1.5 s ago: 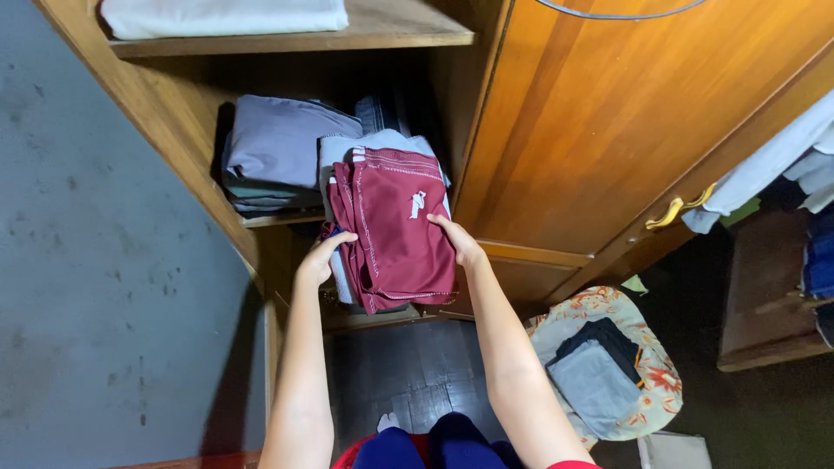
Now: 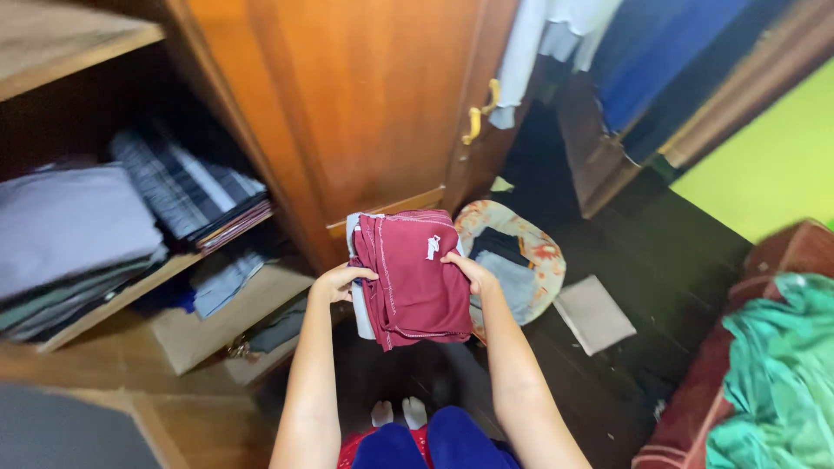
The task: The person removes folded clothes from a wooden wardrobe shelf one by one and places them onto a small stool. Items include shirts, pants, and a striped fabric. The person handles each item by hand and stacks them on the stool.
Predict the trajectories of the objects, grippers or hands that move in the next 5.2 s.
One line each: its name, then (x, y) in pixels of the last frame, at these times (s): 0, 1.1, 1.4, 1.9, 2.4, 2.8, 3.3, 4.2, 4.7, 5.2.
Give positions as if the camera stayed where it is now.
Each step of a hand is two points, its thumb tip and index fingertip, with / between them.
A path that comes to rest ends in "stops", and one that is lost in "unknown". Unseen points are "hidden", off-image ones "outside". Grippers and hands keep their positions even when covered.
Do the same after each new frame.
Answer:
folded maroon shorts bundle: (409, 278) (510, 280) (522, 260) (506, 264) stops
left hand: (379, 278)/(369, 262) (496, 262)/(478, 248) (507, 233)/(474, 199) (501, 241)/(467, 212) (489, 241)/(453, 217) (473, 240)/(438, 219) (449, 241)/(417, 223) (394, 247)/(363, 235) (354, 259)/(324, 252) (301, 280)/(272, 281)
right hand: (436, 256)/(443, 261) (552, 273)/(552, 283) (578, 253)/(588, 265) (577, 265)/(581, 282) (567, 258)/(570, 271) (559, 257)/(561, 267) (539, 252)/(544, 262) (483, 239)/(493, 246) (436, 237)/(445, 243) (377, 238)/(389, 241)

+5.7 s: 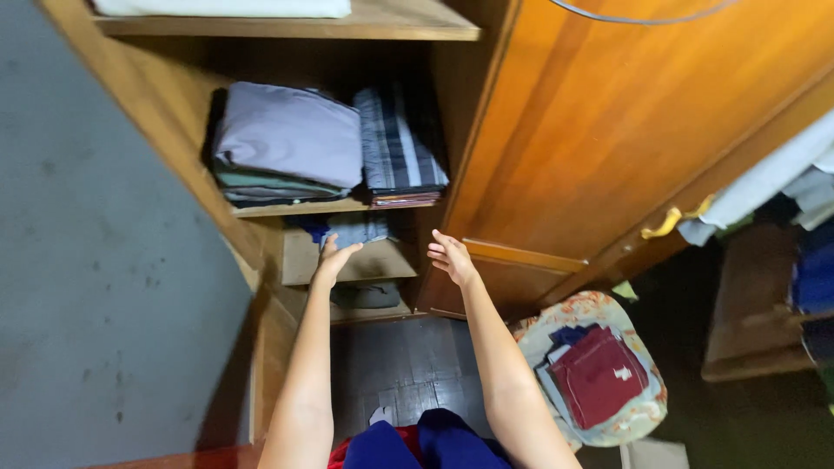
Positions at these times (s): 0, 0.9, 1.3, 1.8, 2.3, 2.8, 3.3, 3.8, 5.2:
folded lavender-gray garment: (292, 134) (292, 134) (292, 134) (277, 89) (278, 106) (277, 105) (272, 119) (295, 157) (398, 226)
left hand: (362, 241)/(336, 235) (283, 179)/(274, 168) (240, 129)/(241, 131) (239, 100)/(223, 101) (241, 102)/(230, 125) (258, 107)/(240, 107) (249, 120)/(236, 123) (263, 151)/(248, 162) (361, 215)/(352, 226)
right hand: (433, 228)/(439, 235) (371, 142)/(371, 161) (354, 119)/(366, 140) (354, 117)/(365, 134) (344, 124)/(359, 137) (341, 121)/(365, 132) (336, 111)/(347, 137) (359, 154)/(367, 156) (445, 213)/(446, 223)

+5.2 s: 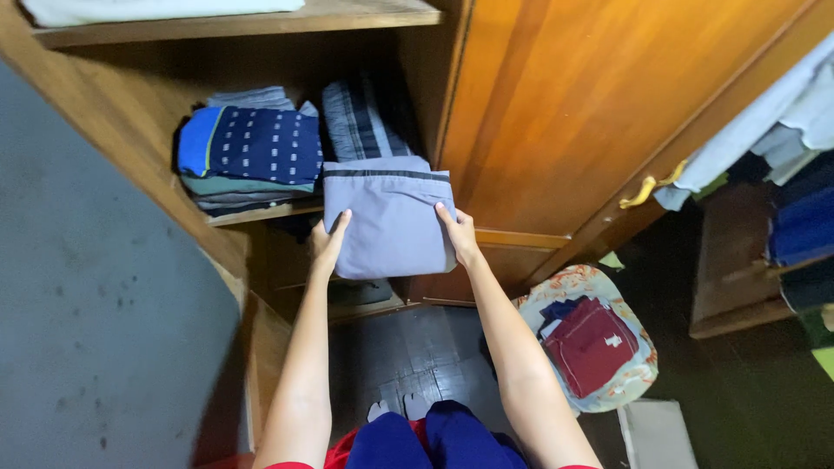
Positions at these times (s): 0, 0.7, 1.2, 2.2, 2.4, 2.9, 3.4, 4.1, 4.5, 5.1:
folded lavender-gray garment: (387, 219) (462, 233) (522, 256) (593, 326) (607, 327) (591, 337) stops
left hand: (349, 212)/(341, 224) (430, 208)/(423, 221) (501, 223)/(488, 229) (589, 289)/(573, 276) (605, 289)/(589, 277) (579, 290)/(563, 275) (570, 288)/(553, 276) (543, 273)/(529, 260) (517, 263)/(505, 252) (468, 253)/(461, 251)
right hand: (433, 202)/(434, 212) (513, 230)/(508, 241) (575, 267)/(568, 277) (643, 345)/(634, 354) (658, 350)/(645, 361) (660, 379)/(651, 393) (645, 367)/(638, 380) (625, 336)/(614, 345) (603, 313)/(596, 324) (548, 279)/(544, 292)

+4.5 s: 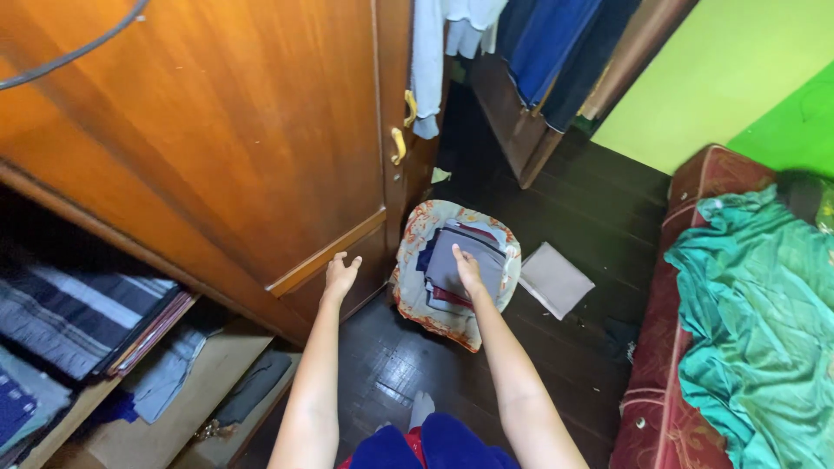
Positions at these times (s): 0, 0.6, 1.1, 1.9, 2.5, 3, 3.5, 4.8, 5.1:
folded navy patterned garment with bright blue panel: (13, 401) (13, 401) (13, 401) (13, 401) (13, 401) (13, 401) outside outside outside
left hand: (359, 257)/(345, 255) (312, 283)/(307, 284) (246, 329)/(244, 330) (119, 420)/(120, 412) outside outside outside outside outside
right hand: (452, 243)/(457, 253) (394, 250)/(403, 259) (326, 268)/(336, 277) (211, 331)/(213, 332) (80, 352)/(73, 356) (20, 328)/(32, 304) (22, 309)/(59, 291) (18, 316)/(43, 305) (9, 316)/(20, 308)

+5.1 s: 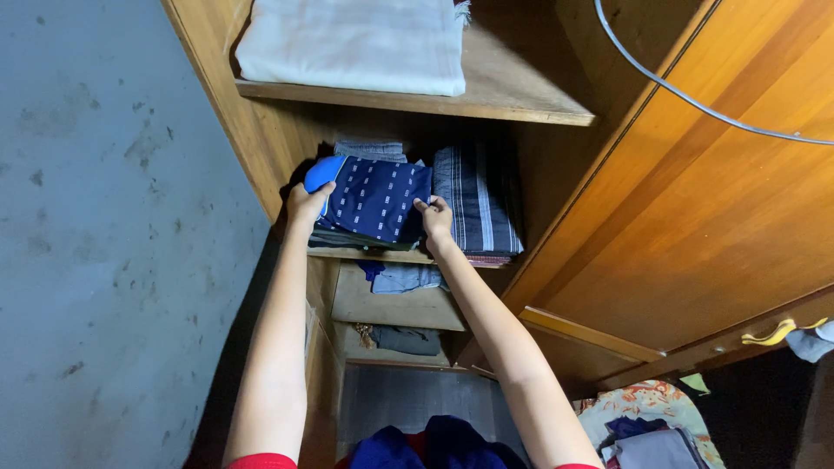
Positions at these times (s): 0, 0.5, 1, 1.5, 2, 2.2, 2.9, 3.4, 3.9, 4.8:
folded navy patterned garment with bright blue panel: (371, 198) (379, 194) (384, 203) (389, 213) (394, 225) (402, 238) (466, 299) (522, 326) (594, 376) outside
left hand: (336, 184)/(317, 189) (338, 176)/(321, 180) (349, 189)/(331, 190) (363, 207)/(339, 211) (364, 205)/(346, 216) (372, 219)/(354, 226) (434, 276)/(419, 277) (496, 297)/(479, 295) (580, 337)/(560, 335) (695, 438)/(665, 426)
right hand: (416, 200)/(420, 200) (433, 189)/(437, 187) (429, 196)/(444, 206) (420, 191)/(439, 210) (433, 204)/(448, 218) (450, 218)/(449, 233) (518, 286)/(512, 304) (579, 323)/(563, 337) (659, 393)/(637, 403) outside

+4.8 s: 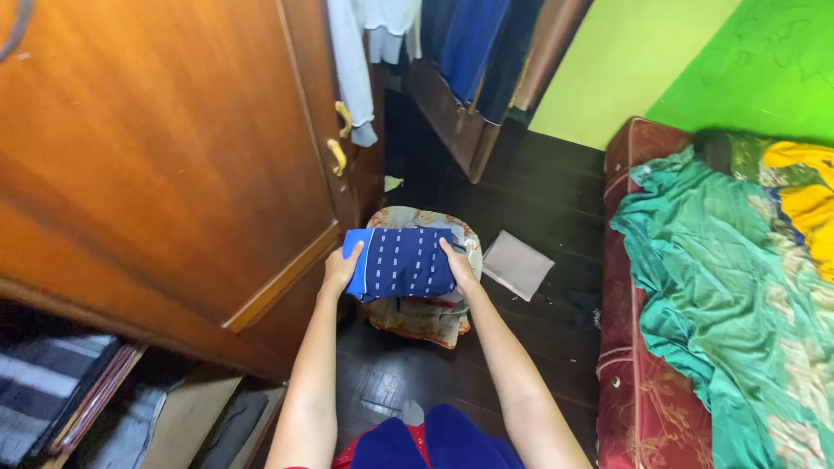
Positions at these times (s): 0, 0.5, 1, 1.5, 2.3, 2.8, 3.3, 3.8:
folded navy patterned garment with bright blue panel: (400, 262) (430, 259) (433, 266) stops
left hand: (362, 243)/(356, 254) (402, 235)/(386, 244) (394, 232)/(377, 239) (390, 240)/(378, 248) (343, 255)/(335, 264) (306, 272)/(302, 282) (270, 294)/(272, 303) (232, 325)/(234, 331)
right hand: (431, 236)/(442, 255) (467, 241)/(469, 256) (496, 239)/(500, 254) (483, 237)/(482, 253) (432, 237)/(433, 250) (387, 241)/(391, 253) (344, 250)/(351, 261) (297, 265)/(308, 277)

